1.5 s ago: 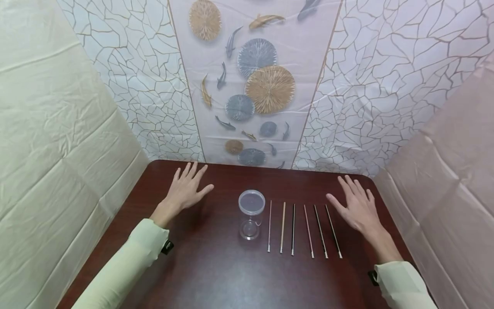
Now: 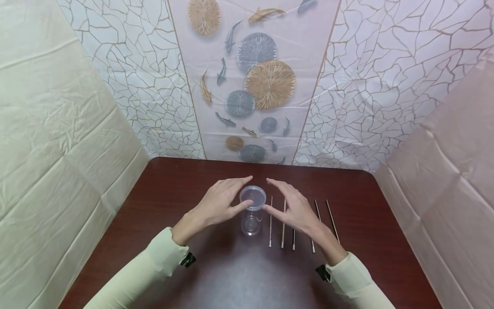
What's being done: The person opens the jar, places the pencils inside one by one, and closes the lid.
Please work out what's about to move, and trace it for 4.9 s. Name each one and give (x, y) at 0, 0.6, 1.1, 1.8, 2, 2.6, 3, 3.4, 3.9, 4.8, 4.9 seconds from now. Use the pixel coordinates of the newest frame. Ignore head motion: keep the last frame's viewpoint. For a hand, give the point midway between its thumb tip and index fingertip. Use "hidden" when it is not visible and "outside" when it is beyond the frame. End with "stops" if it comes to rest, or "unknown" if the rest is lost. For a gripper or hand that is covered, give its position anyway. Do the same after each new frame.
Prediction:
left hand: (257, 188) (262, 196) stops
right hand: (269, 193) (259, 204) (257, 204) stops

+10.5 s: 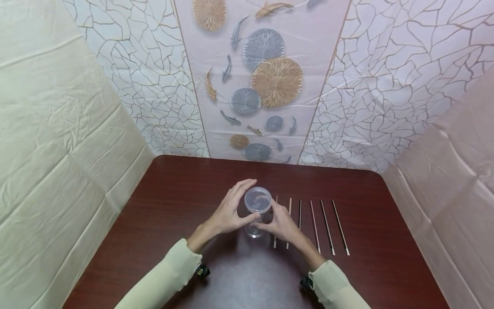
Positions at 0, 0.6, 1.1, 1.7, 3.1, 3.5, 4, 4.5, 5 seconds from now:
clear round jar lid: (258, 199) (258, 198) (251, 187) (229, 183) (222, 205) stops
left hand: (263, 197) (262, 195) (255, 185) (235, 182) (228, 202) (233, 200) (247, 186) (263, 199) (263, 203)
right hand: (259, 210) (259, 209) (258, 209) (258, 210) (259, 211) (258, 211) (259, 209) (264, 214) (287, 206)

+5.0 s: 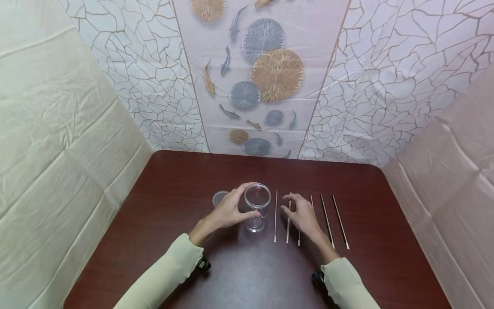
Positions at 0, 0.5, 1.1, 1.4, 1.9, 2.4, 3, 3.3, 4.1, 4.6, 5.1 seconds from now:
dark red pencil: (276, 216) (276, 216) (277, 216) (279, 217) (283, 215) (285, 213) (283, 202) (283, 194) (291, 173) (288, 165) (285, 163)
right hand: (287, 201) (282, 197) (282, 199) (283, 199) (281, 197) (284, 193) (290, 186) (292, 179) (301, 159) (300, 149) (298, 147)

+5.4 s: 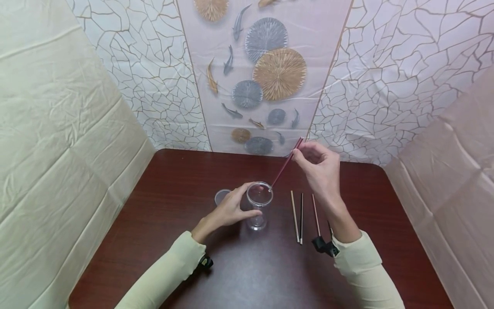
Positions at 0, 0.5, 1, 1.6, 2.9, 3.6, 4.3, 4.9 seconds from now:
dark red pencil: (286, 164) (282, 171) (277, 181) (268, 197) (263, 206) (262, 206) stops
right hand: (299, 150) (295, 158) (288, 169) (279, 184) (276, 189) (274, 187) (275, 188) (287, 185)

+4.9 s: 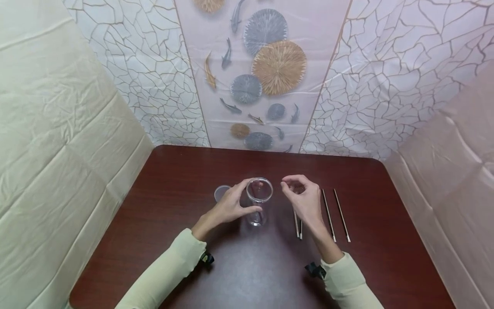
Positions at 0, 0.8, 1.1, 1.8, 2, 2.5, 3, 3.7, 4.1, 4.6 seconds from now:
tan pencil: (296, 215) (296, 215) (296, 215) (293, 211) (292, 210) (292, 210) (295, 212) (292, 203) (289, 195) (287, 171)
right hand: (287, 181) (309, 187) (303, 190) (296, 192) (295, 192) (296, 193) (296, 194) (299, 182) (299, 169) (300, 149)

